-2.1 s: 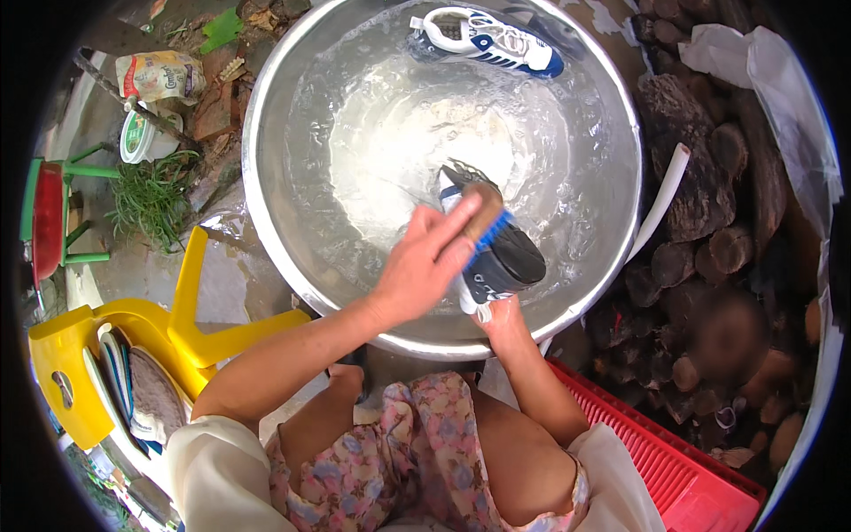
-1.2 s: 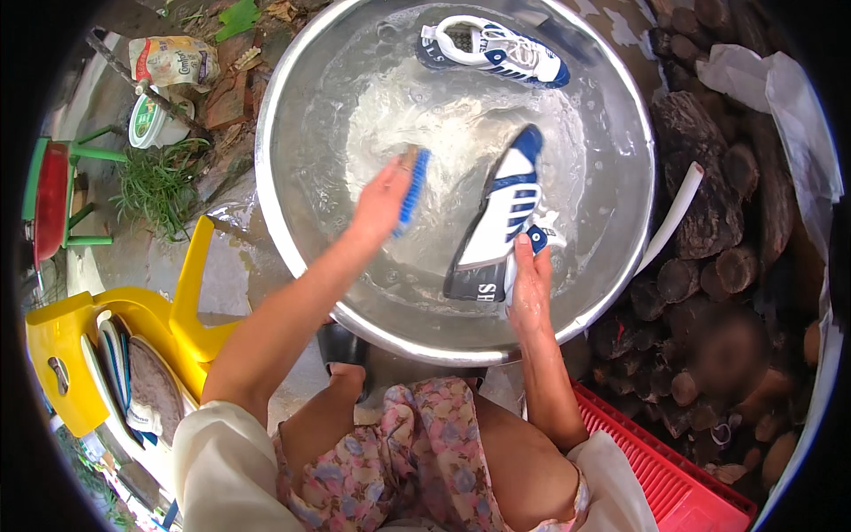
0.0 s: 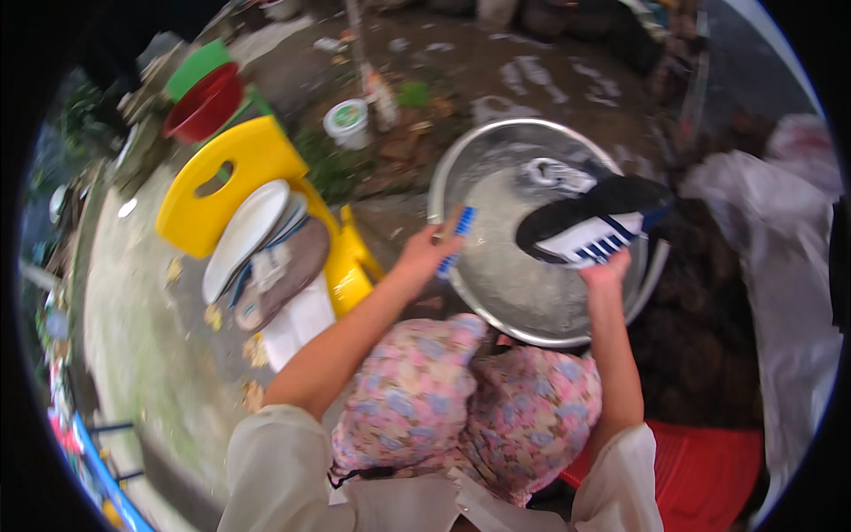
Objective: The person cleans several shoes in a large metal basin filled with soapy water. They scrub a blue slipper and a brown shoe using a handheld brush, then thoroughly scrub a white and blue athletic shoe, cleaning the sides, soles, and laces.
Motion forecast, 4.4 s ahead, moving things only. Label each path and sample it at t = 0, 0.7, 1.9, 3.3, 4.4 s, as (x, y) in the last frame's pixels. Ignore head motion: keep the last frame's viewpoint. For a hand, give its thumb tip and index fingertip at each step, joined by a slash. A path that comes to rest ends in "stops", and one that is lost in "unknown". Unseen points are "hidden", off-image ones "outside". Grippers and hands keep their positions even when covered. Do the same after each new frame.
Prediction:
wooden scrub brush with blue bristles: (455, 239) (485, 184) (499, 191) (508, 209) (361, 239)
white and blue athletic shoe: (592, 223) (611, 194) (584, 205) (587, 216) (478, 208)
left hand: (460, 240)/(451, 230) (479, 169)/(495, 173) (512, 182)/(519, 184) (524, 197)/(532, 204) (346, 228)/(378, 220)
right hand: (616, 232)/(601, 211) (646, 208)/(628, 175) (629, 194)/(614, 174) (628, 197)/(610, 180) (534, 181)/(491, 169)

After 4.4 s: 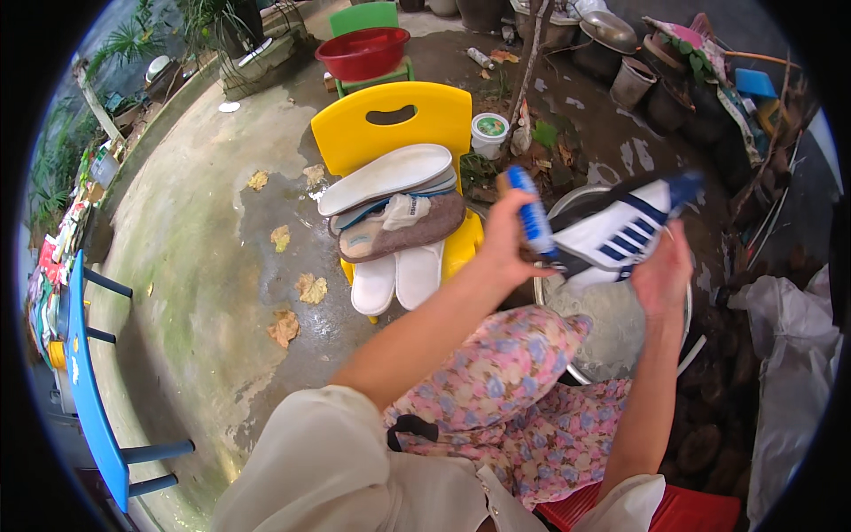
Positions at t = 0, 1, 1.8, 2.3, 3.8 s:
wooden scrub brush with blue bristles: (529, 213) (337, 276) (553, 230) (561, 285) (570, 297)
white and blue athletic shoe: (618, 233) (428, 273) (394, 261) stops
white and blue athletic shoe: (659, 257) (659, 257) (659, 257) (659, 257) (625, 295)
left hand: (534, 193)/(542, 207) (334, 265)/(345, 268) (560, 254)/(551, 209) (565, 292)/(555, 276) (577, 301)/(565, 297)
right hand: (677, 221)/(648, 202) (461, 260)/(459, 254) (636, 340)/(631, 335) (625, 301)/(631, 289) (595, 334)/(587, 344)

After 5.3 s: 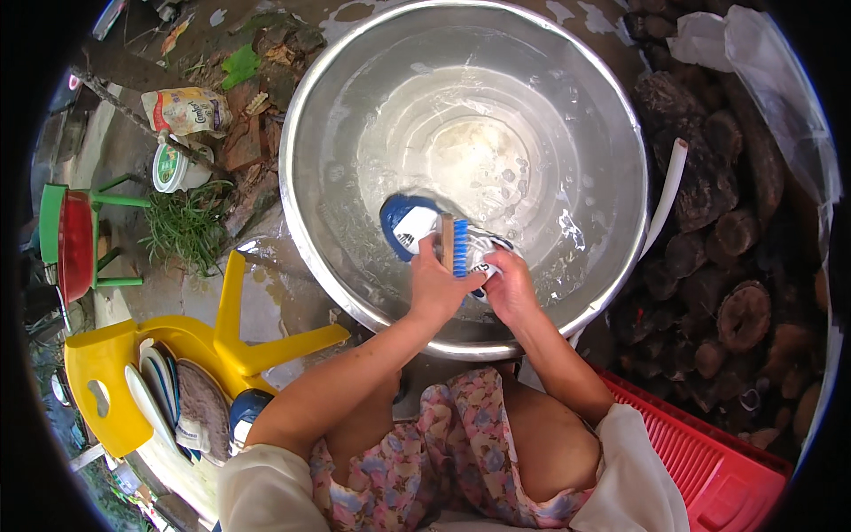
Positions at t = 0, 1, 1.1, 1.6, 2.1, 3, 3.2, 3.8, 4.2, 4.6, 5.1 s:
wooden scrub brush with blue bristles: (453, 246) (374, 174) (369, 185) (486, 198) (508, 239) (475, 196) (473, 196) (483, 199) (482, 214) (425, 201) (453, 178)
white and blue athletic shoe: (444, 241) (485, 224) (472, 217) (469, 212) (478, 213) (476, 214) (482, 216) (469, 216) (474, 216) (481, 213) (476, 204)
left hand: (478, 274)/(435, 239) (405, 183)/(356, 166) (386, 198)/(351, 181) (487, 215)/(478, 183) (512, 269)/(511, 226) (484, 217)/(489, 186) (477, 223)/(490, 198) (491, 228)/(501, 197) (485, 239)/(495, 209) (427, 214)/(414, 189) (466, 201)/(467, 174)
right hand: (490, 255)/(478, 243) (538, 205)/(492, 201) (524, 202)/(481, 195) (525, 204)/(476, 197) (541, 216)/(492, 213) (528, 214)/(483, 201) (531, 219)/(487, 209) (525, 219)/(479, 208) (546, 218)/(492, 210) (527, 212)/(487, 206) (525, 206)/(479, 197)

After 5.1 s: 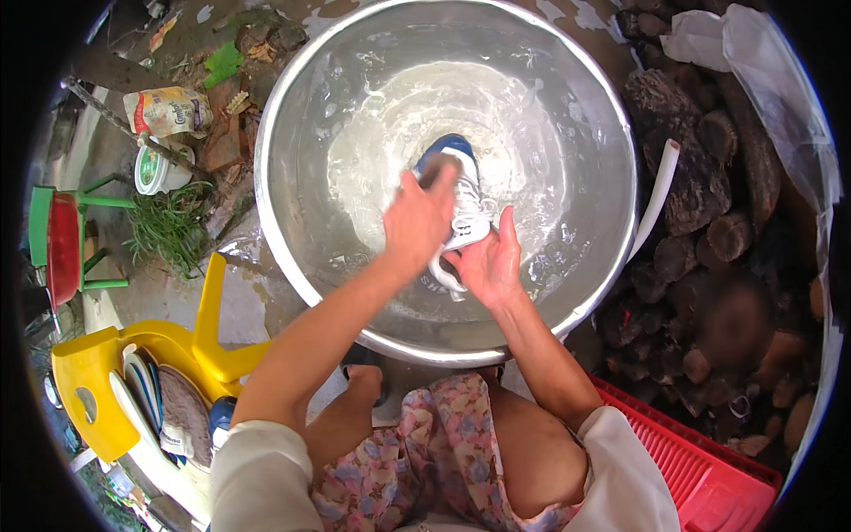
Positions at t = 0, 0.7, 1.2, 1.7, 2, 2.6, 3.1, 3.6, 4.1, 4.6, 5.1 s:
wooden scrub brush with blue bristles: (436, 178) (472, 253) (463, 218) (433, 185) (389, 179) (442, 181) (431, 172) (409, 211) (490, 230) (407, 189) (491, 222)
white and blue athletic shoe: (456, 207) (450, 219) (464, 223) (453, 225) (454, 218) (466, 211) (468, 217) (478, 219) (456, 216) (466, 211) (459, 209)
left hand: (449, 202)/(451, 174) (462, 266)/(475, 237) (460, 244)/(469, 214) (439, 212)/(447, 181) (398, 188)/(389, 161) (451, 213)/(452, 181) (451, 212)/(452, 179) (407, 215)/(401, 192) (488, 252)/(493, 218) (418, 200)/(407, 170) (487, 243)/(493, 208)
right hand: (510, 208)/(464, 198) (474, 235)/(462, 230) (503, 224)/(471, 223) (461, 254)/(461, 227) (511, 221)/(468, 209) (533, 216)/(476, 202) (528, 220)/(473, 206) (467, 244)/(464, 244) (518, 225)/(471, 219) (524, 217)/(472, 205) (536, 216)/(477, 209)

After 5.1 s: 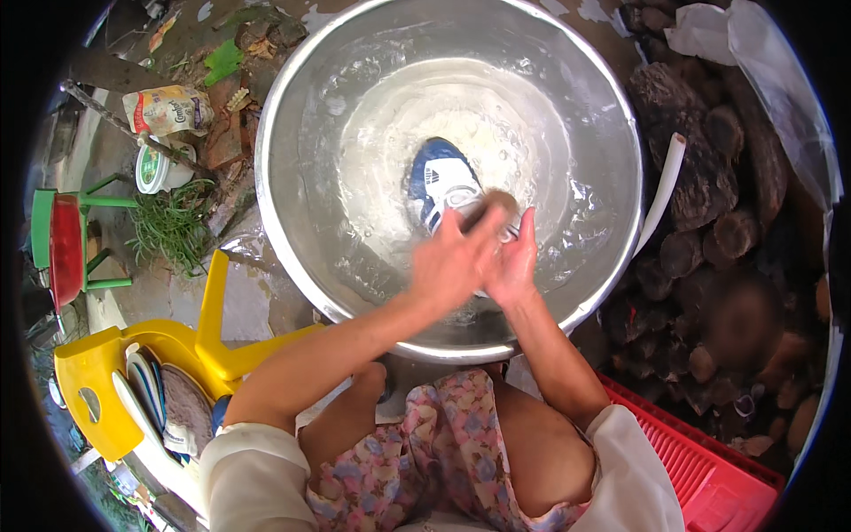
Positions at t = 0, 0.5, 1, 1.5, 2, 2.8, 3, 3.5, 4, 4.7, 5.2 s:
wooden scrub brush with blue bristles: (488, 217) (390, 189) (377, 160) (375, 184) (430, 206) (435, 216) (436, 215) (438, 220) (433, 221) (466, 228) (463, 202)
white and blue athletic shoe: (455, 203) (451, 209) (451, 219) (475, 198) (474, 200) (478, 207) (479, 206) (481, 206) (480, 198) (469, 213) (470, 217)
left hand: (484, 238)/(490, 203) (403, 206)/(392, 179) (397, 177)/(387, 148) (386, 196)/(366, 171) (449, 239)/(414, 192) (459, 253)/(432, 203) (458, 252)/(431, 202) (457, 254)/(427, 203) (454, 249)/(421, 203) (466, 258)/(481, 224) (464, 230)/(474, 196)
right hand: (535, 210)/(474, 204) (524, 211)/(469, 199) (527, 207)/(470, 201) (531, 209)/(489, 195) (485, 234)/(480, 210) (478, 236)/(474, 210) (484, 230)/(478, 206) (498, 224)/(482, 202) (488, 224)/(479, 207) (485, 230)/(472, 221) (483, 238)/(471, 229)

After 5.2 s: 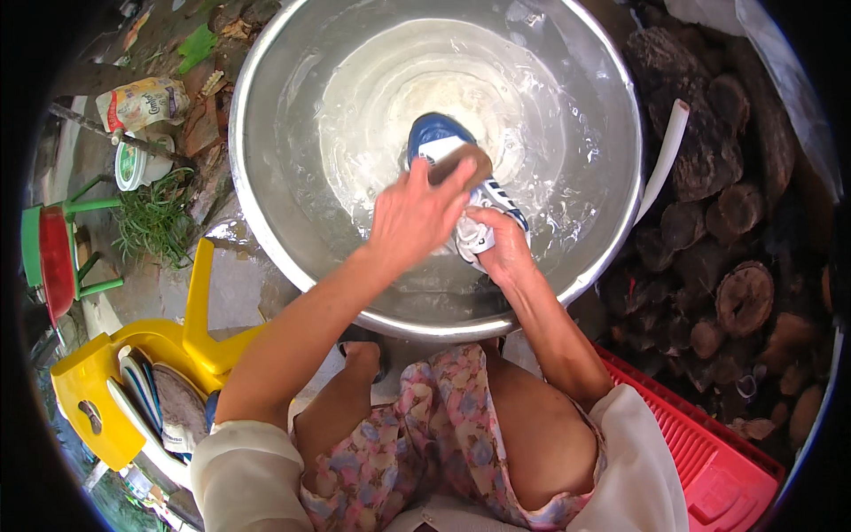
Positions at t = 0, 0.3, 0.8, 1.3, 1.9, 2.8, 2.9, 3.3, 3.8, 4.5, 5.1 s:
wooden scrub brush with blue bristles: (456, 172) (433, 156) (440, 148) (441, 146) (454, 158) (440, 172) (437, 172) (437, 171) (358, 149) (367, 155) (473, 208)
left hand: (458, 202)/(467, 166) (433, 167)/(428, 132) (440, 165)/(434, 129) (444, 164)/(434, 128) (455, 178)/(447, 139) (441, 185)/(427, 152) (438, 184)/(423, 151) (440, 185)/(424, 152) (381, 159)/(361, 136) (381, 163)/(362, 137) (485, 242)/(452, 173)
right hand: (478, 209)/(465, 200) (476, 207)/(465, 193) (478, 201)/(467, 188) (478, 201)/(466, 186) (480, 200)/(469, 186) (490, 195)/(476, 180) (490, 193)/(477, 178) (487, 195)/(477, 180) (486, 175)/(468, 175) (524, 179)/(466, 178) (489, 209)/(468, 193)

